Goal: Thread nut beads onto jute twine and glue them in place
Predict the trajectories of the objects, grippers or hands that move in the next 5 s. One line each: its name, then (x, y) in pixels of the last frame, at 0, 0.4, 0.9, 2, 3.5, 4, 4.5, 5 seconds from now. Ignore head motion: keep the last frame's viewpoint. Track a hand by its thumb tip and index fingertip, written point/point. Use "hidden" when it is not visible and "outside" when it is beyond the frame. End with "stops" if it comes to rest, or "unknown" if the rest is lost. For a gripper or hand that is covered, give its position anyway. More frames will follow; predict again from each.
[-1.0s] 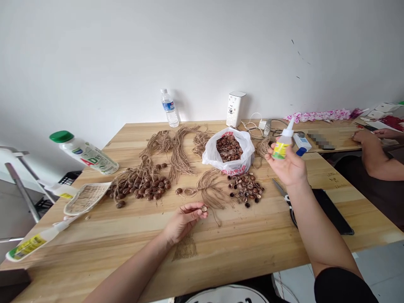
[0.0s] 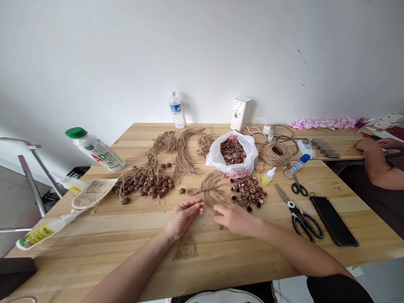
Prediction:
brown nut shell half: (202, 203) (204, 206) stops
short piece of jute twine: (220, 224) (210, 203) (210, 205) (209, 204) stops
left hand: (200, 205)/(201, 199) (203, 208)/(205, 203) (206, 211)/(206, 206) (206, 212)/(208, 207) (203, 211)/(206, 206) stops
right hand: (220, 218)/(220, 222) (216, 210)/(214, 211) (214, 208)/(213, 210) (212, 209)/(212, 211) (211, 211)/(213, 210) (234, 201)/(227, 185) (237, 199)/(233, 195) (234, 199)/(228, 199)

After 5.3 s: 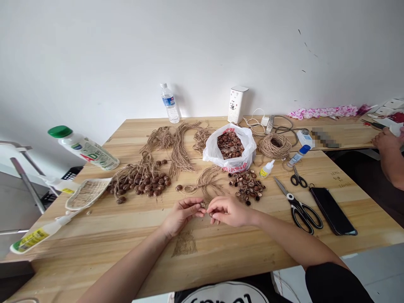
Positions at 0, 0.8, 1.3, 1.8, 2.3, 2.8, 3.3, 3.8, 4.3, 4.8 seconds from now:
brown nut shell half: (211, 215) (207, 213) (206, 208) stops
right hand: (213, 216)/(207, 215) (207, 220)/(204, 214) (208, 213)/(205, 207) (205, 213)/(204, 208) (204, 214)/(203, 209) (205, 212)/(204, 210) (207, 212)/(208, 208) (207, 213)/(210, 210) stops

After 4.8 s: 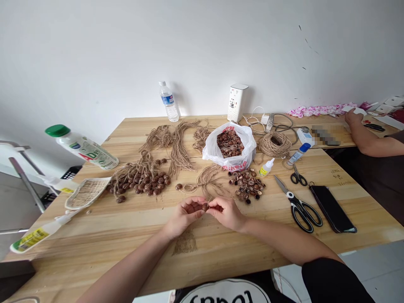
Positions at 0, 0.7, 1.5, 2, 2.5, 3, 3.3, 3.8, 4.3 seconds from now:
brown nut shell half: (205, 207) (204, 209) (201, 208) (201, 208) (198, 206) (197, 205) (196, 205) (195, 203) (187, 190)
short piece of jute twine: (208, 202) (207, 204) (206, 205) (206, 206) (205, 204) (203, 201) (203, 200) (201, 199) (195, 187)
brown nut shell half: (206, 206) (204, 208) (202, 207) (201, 206) (199, 205) (198, 205) (197, 204) (196, 202) (188, 189)
left hand: (204, 213)/(204, 201) (203, 214)/(206, 200) (201, 214)/(198, 203) (201, 213)/(191, 205) (200, 210)/(189, 204) (200, 207)/(187, 204) (199, 207)/(187, 204) (197, 204)/(185, 202) (190, 194)/(182, 193)
right hand: (207, 211)/(209, 210) (207, 211)/(208, 210) (210, 210)/(207, 209) (210, 211)/(207, 212) (207, 218)/(205, 218) stops

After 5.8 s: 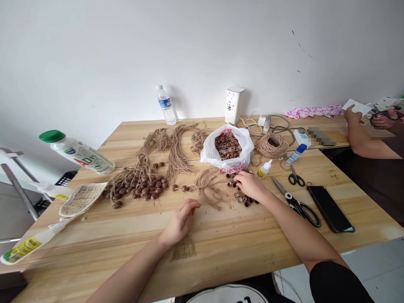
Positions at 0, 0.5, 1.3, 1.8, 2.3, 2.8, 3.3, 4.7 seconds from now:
small white glue bottle with yellow label: (264, 169) (264, 169) (264, 169) (264, 169) (264, 169) (264, 169) (264, 169) (235, 196)
brown nut shell half: (235, 183) (235, 182) (231, 189) (230, 198) (217, 209) (212, 211) hidden hidden
brown nut shell half: hidden hidden hidden hidden (231, 196) (222, 199) (219, 204) (219, 203)
left hand: (191, 211)/(201, 207) (194, 210)/(202, 206) (236, 192)/(235, 194) (233, 198)/(229, 202) (220, 204)/(223, 204) (216, 205)/(222, 206) (216, 203)/(219, 205) (218, 205)/(222, 201)
right hand: (237, 183)/(234, 182) (241, 179)/(234, 178) (236, 185)/(229, 185) (235, 194)/(222, 192) (231, 200)/(225, 198) (222, 202)/(216, 197) (221, 208)/(214, 200) (234, 203)/(231, 194)

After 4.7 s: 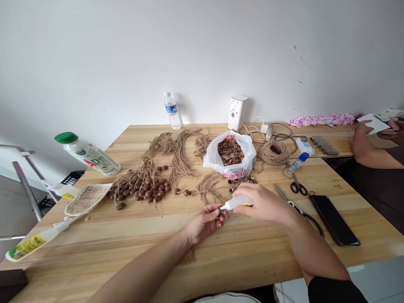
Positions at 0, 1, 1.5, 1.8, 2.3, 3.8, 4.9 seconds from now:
small white glue bottle with yellow label: (237, 203) (233, 186) (232, 187) (232, 187) (232, 187) (230, 197) (231, 195)
right hand: (236, 210)/(233, 200) (228, 183)/(226, 184) (227, 183)/(226, 186) (227, 183)/(226, 186) (226, 183)/(226, 187) (219, 206)/(223, 194) (220, 204)/(224, 195)

